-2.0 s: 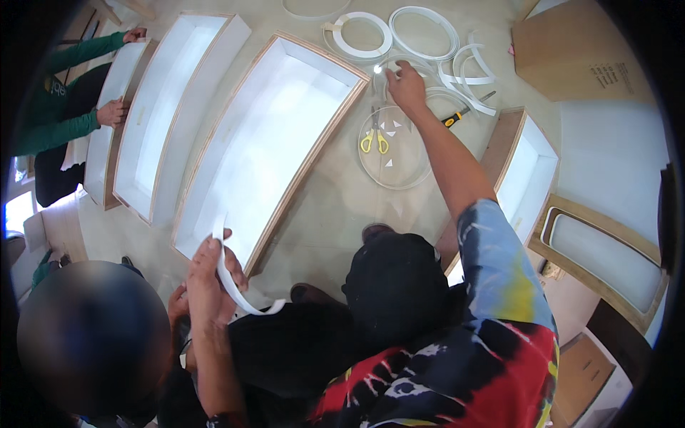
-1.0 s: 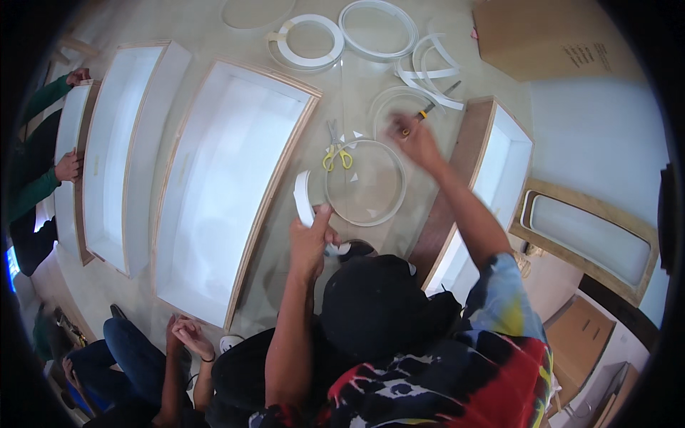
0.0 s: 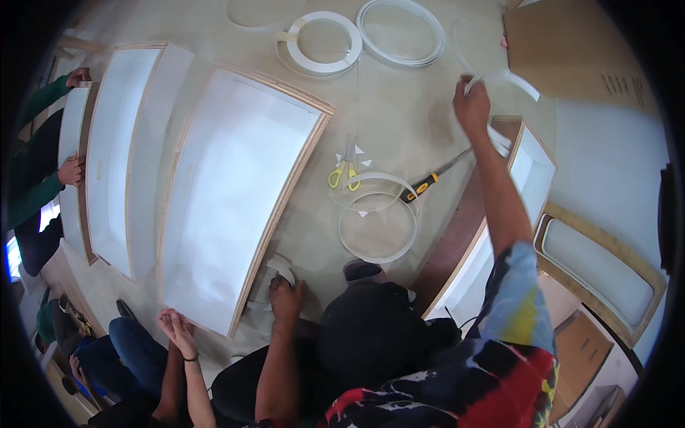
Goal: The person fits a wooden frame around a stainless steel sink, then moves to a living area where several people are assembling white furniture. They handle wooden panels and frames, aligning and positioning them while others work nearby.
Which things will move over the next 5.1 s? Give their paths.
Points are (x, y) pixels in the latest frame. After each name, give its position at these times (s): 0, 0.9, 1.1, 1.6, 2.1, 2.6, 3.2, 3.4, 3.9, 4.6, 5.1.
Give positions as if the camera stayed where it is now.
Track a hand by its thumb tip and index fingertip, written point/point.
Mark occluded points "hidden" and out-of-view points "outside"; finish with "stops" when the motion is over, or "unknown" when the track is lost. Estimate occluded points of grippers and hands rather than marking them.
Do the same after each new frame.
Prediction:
curved white edge banding strip: (283, 274) (287, 304) stops
bunch of white edge banding offcuts: (484, 91) (352, 243) (294, 285) (327, 283) stops
short white edge banding strip: hidden hidden hidden (428, 172) (420, 164) (408, 266) hidden hidden hidden hidden hidden
left hand: (301, 285)/(287, 280) (238, 362)/(217, 345) (230, 369)/(212, 355) (227, 387)/(217, 382) (236, 383)/(225, 379) (294, 415)/(282, 409) outside outside outside outside outside
right hand: (453, 84)/(459, 79) (363, 240)/(363, 232) (307, 287)/(307, 280) (369, 199)/(372, 156) (420, 177)/(422, 164) (402, 270)/(405, 234) (537, 396)/(540, 383) (532, 412)/(532, 402) (549, 394)/(543, 382) (517, 419)/(518, 414) outside

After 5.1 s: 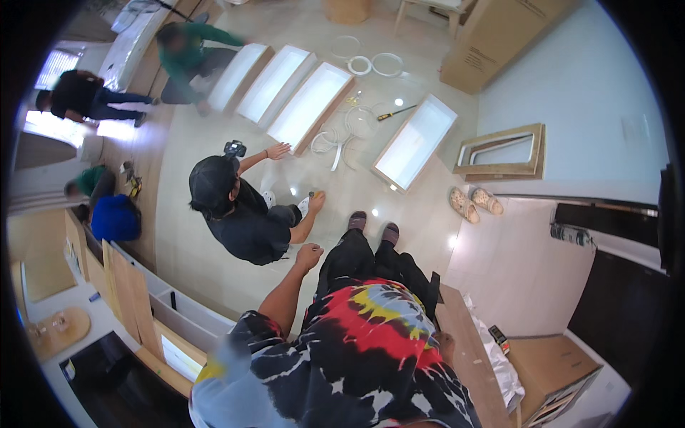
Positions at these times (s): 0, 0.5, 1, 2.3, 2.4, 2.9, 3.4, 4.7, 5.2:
yellow and black utility knife: hidden hidden hidden hidden hidden hidden (558, 402) (554, 405) (545, 406)
left hand: (323, 251)/(319, 249) (319, 231)/(316, 231) (319, 239)/(316, 240) (283, 165)/(278, 164) (332, 209)/(328, 207) (406, 205)/(402, 208) (474, 222)/(468, 219) (574, 353)/(573, 351) (556, 409)/(554, 411)
right hand: (441, 332)/(438, 334) (436, 321)/(434, 321) (432, 317)/(432, 316) (426, 324)/(425, 325) (421, 326)/(421, 326) (457, 320)/(458, 319) (493, 309)/(490, 309) (545, 396)/(537, 399) (539, 398)/(533, 402)

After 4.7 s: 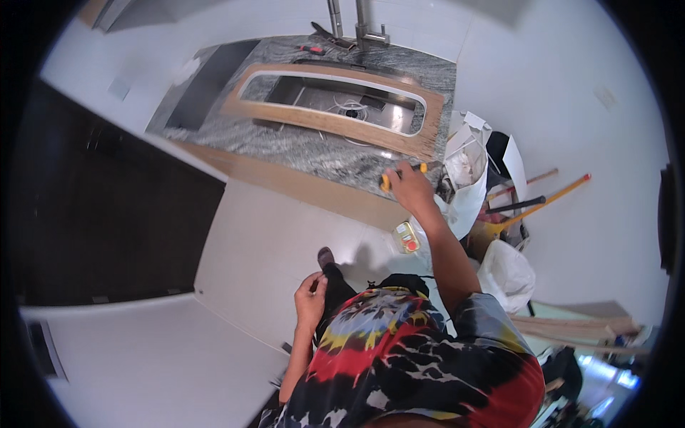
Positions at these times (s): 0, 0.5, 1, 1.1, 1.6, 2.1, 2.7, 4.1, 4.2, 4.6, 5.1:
yellow and black utility knife: (405, 174) (420, 174) (394, 114) (397, 97) (393, 97) (384, 93) (382, 96) (389, 101) (389, 101) (394, 98) (387, 96)
wooden frame with white-edged cutout: (334, 104) (334, 104) (342, 112) (352, 114) (344, 116) stops
left hand: (324, 278)/(321, 274) (330, 105)/(332, 99) (403, 104)/(412, 96) (407, 107)/(417, 101) (398, 106)/(401, 103) (390, 105)/(399, 96) (382, 107)/(395, 91) (410, 102)/(413, 100) (414, 106)/(414, 104) (417, 106)/(413, 104) (417, 98)/(415, 99)
right hand: (389, 175)/(401, 167) (413, 183)/(438, 187) (420, 127)/(414, 130) (410, 116)/(405, 119) (401, 114)/(398, 122) (393, 113)/(388, 120) (394, 114)/(390, 122) (398, 113)/(397, 120) (398, 112)/(397, 119) (396, 111)/(394, 116) (393, 112)/(391, 120)

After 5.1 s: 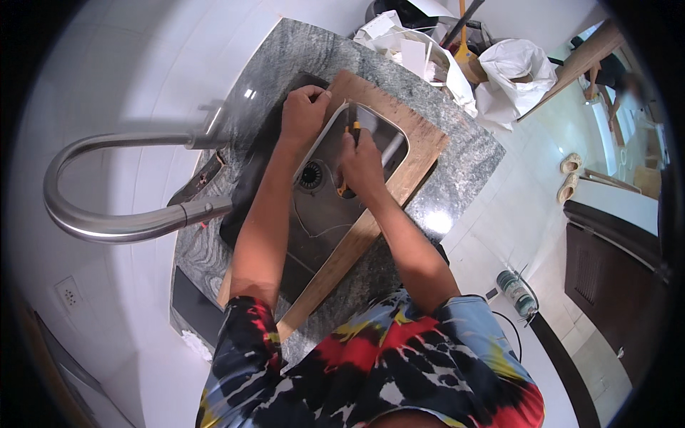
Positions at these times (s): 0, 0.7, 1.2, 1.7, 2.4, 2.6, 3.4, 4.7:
left hand: (330, 92)/(325, 94) (349, 100)/(339, 102) (344, 101)/(337, 103) (327, 149)/(297, 126) (324, 158)/(300, 132) (326, 157)/(301, 133) (345, 99)/(333, 101) (348, 104)/(341, 105)

